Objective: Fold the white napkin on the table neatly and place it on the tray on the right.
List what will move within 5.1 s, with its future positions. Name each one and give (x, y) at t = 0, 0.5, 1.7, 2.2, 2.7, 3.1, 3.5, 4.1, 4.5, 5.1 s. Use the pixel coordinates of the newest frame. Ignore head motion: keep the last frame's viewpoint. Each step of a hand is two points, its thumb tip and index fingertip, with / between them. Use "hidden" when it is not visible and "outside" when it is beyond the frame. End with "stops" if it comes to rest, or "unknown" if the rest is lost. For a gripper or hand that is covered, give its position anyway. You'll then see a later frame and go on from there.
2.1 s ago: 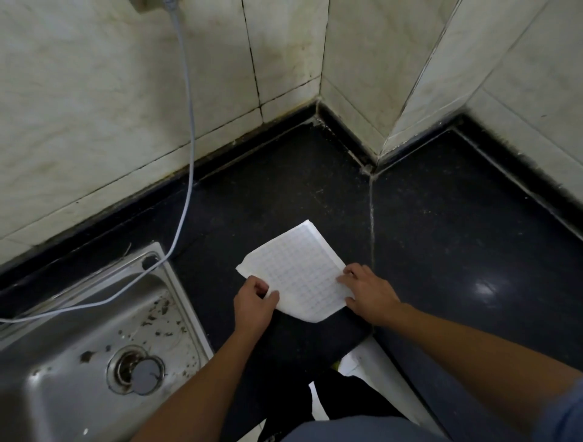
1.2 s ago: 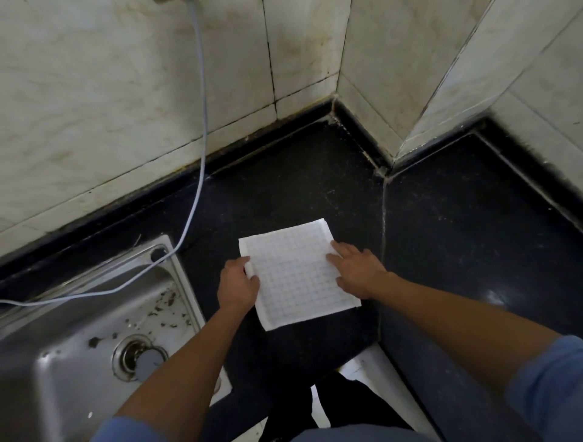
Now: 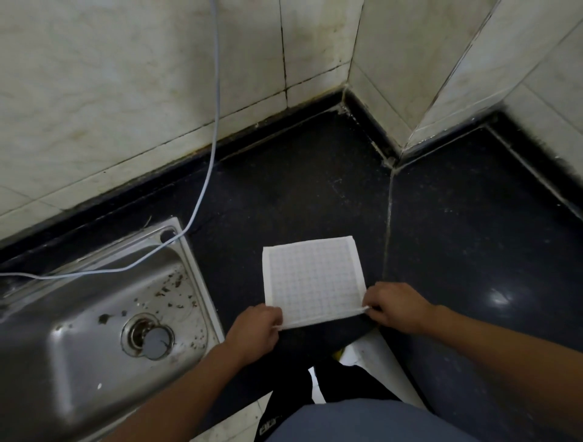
white cloth napkin: (313, 281) (312, 264) (310, 264) (287, 264) (283, 266) (284, 265) (284, 265) (291, 276) (383, 309) outside
left hand: (275, 327)/(279, 323) (266, 251)/(270, 249) (270, 283)/(269, 264) (252, 274)/(250, 260) (230, 285)/(228, 275) (262, 284)/(269, 263) (256, 289)/(262, 268) (228, 303)/(234, 289) (304, 270)/(313, 261) outside
right hand: (365, 309)/(369, 310) (352, 240)/(358, 245) (346, 257)/(357, 251) (304, 250)/(309, 239) (254, 268)/(264, 253) (296, 255)/(293, 241) (301, 276)/(300, 274) (295, 267)/(297, 262) (380, 288)/(391, 289) outside

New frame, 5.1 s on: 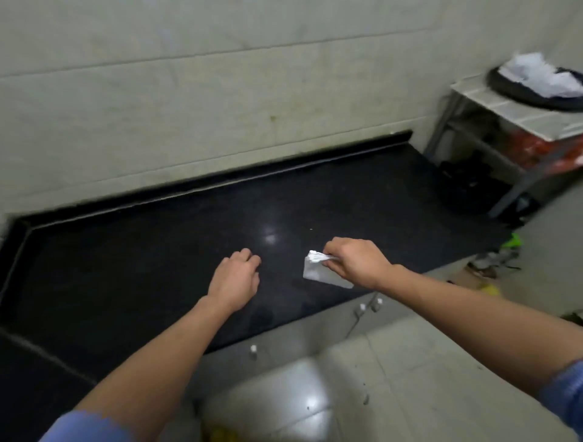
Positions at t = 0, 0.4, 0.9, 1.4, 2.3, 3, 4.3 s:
white cloth napkin: (322, 270) (476, 244) outside outside (573, 76) (558, 81) hidden
left hand: (256, 271)/(258, 261) (405, 224)/(406, 217) (547, 145)/(549, 143) (582, 94)/(582, 91) (533, 92)/(527, 90) (531, 95)/(525, 93) (463, 350)/(440, 350)
right hand: (323, 260)/(327, 254) (485, 236)/(485, 235) outside outside (567, 62)/(567, 61) (563, 76)/(539, 70) (437, 247)/(417, 245)

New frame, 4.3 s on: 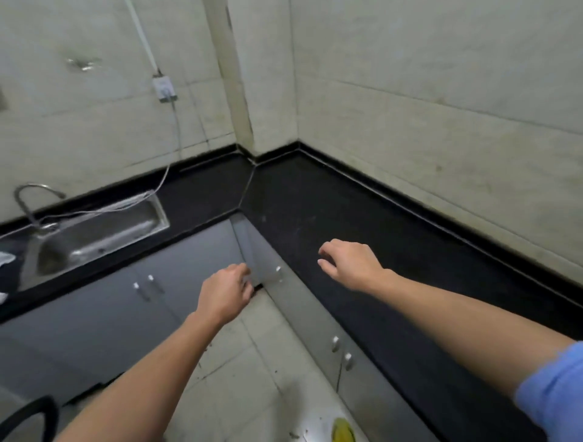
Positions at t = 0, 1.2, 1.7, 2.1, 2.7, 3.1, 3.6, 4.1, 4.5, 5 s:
white cloth napkin: (5, 259) (5, 259) (5, 259) (5, 259) outside (27, 238) (130, 194) (202, 171) (213, 188) (213, 188)
left hand: (249, 278)/(249, 270) (63, 223)/(63, 223) (16, 234)/(13, 238) (1, 254)/outside outside (12, 231)/(12, 235) (119, 186)/(121, 187) (192, 164)/(195, 163) (197, 190)/(199, 190) (201, 181)/(201, 181)
right hand: (318, 258)/(321, 253) (110, 196)/(111, 196) (62, 206)/(65, 208) (55, 221)/(57, 222) (63, 232)/(68, 233) (91, 215)/(94, 216) (177, 186)/(181, 187) (224, 178)/(228, 179) (230, 181)/(233, 182) (225, 180)/(227, 180)

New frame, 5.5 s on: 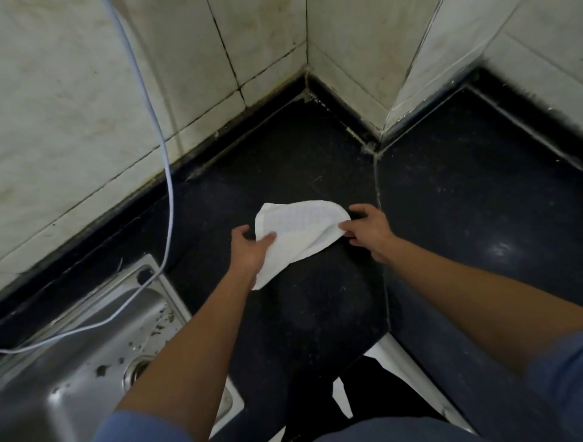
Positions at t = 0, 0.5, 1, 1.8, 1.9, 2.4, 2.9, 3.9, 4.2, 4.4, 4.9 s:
white cloth napkin: (294, 233) (293, 249) (305, 257) (305, 286) (305, 286) (302, 274) (301, 275) (302, 262) (296, 261) (298, 263) (300, 263)
left hand: (274, 232)/(250, 228) (261, 284)/(265, 279) (262, 269)/(266, 258) (268, 307)/(272, 299) (272, 298)/(278, 277) (282, 312)/(285, 306) (310, 328)/(302, 318) (251, 256)/(248, 257) (275, 280)/(272, 282) (269, 302)/(265, 304) (262, 296)/(260, 274)
right hand: (340, 226)/(346, 211) (335, 221)/(338, 203) (359, 251)/(368, 228) (329, 237)/(333, 232) (312, 232)/(318, 218) (334, 273)/(331, 263) (355, 305)/(359, 303) (331, 230)/(341, 229) (325, 263)/(324, 262) (342, 270)/(342, 272) (337, 247)/(345, 239)

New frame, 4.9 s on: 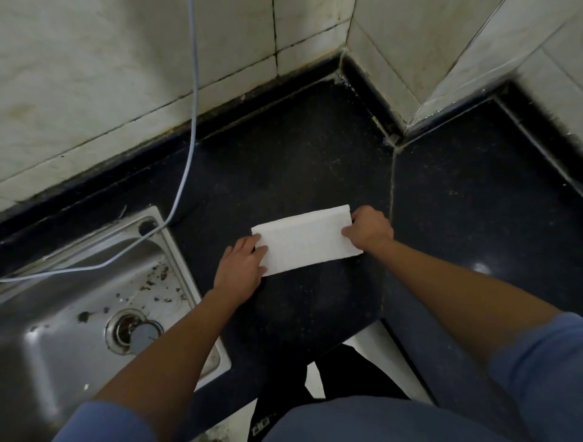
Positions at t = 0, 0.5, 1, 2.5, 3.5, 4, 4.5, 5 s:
white cloth napkin: (306, 240) (296, 242) (280, 246) (280, 249) outside outside hidden hidden
left hand: (264, 265)/(264, 244) (247, 267)/(246, 251) (219, 292)/(217, 278) (217, 292)/(221, 282) outside outside unknown
right hand: (345, 230)/(353, 224) (322, 223)/(328, 218) (258, 250)/(266, 235) (277, 236)/(278, 229) outside outside unknown

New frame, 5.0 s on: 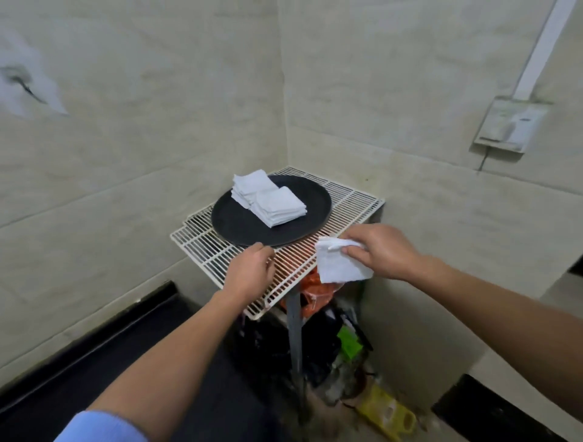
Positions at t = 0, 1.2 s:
white cloth napkin: (341, 261) (280, 202)
left hand: (273, 261)/(272, 259) (253, 227)/(252, 224)
right hand: (341, 245)/(341, 243) (271, 189)/(269, 183)

